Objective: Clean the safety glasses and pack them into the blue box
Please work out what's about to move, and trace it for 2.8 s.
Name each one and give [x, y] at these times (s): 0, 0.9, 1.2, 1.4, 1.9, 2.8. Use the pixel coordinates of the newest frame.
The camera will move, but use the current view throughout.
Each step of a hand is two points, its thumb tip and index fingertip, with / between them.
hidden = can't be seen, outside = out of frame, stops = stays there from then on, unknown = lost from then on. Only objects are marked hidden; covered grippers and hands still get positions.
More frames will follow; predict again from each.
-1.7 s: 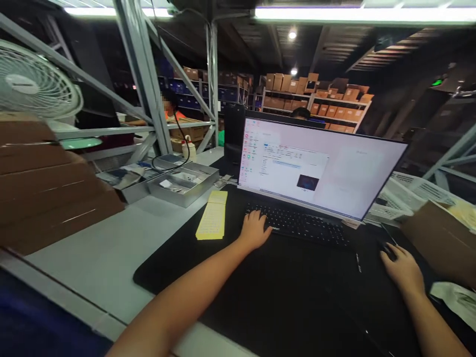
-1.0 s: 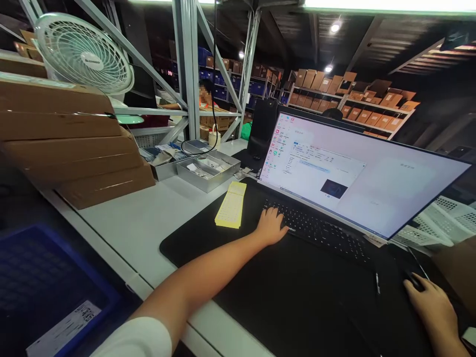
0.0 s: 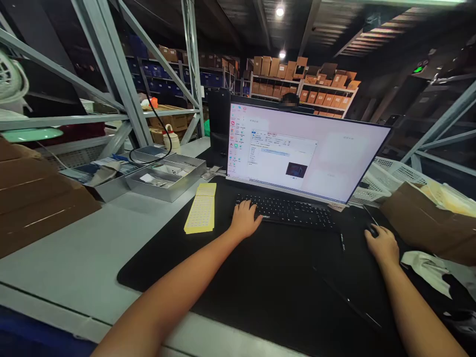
left hand: [260, 215]/[255, 206] [259, 214]/[254, 205] [259, 214]/[254, 205] [259, 214]/[255, 205] [259, 214]/[255, 205] [272, 209]/[271, 201]

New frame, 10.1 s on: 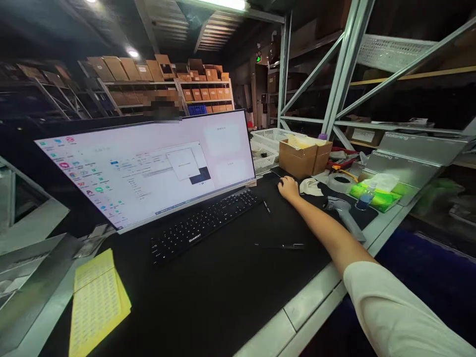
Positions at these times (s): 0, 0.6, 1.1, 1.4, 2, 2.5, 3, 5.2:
black smartphone: [273, 178] [273, 178] [276, 172] [285, 162] [209, 167] [185, 180] [178, 187] [287, 162]
right hand: [281, 182]/[281, 178] [272, 176]/[281, 175] [277, 175]/[285, 167] [286, 173]/[293, 162] [205, 190]/[219, 162] [187, 197]/[203, 163] [205, 176]/[203, 157] [288, 172]/[293, 163]

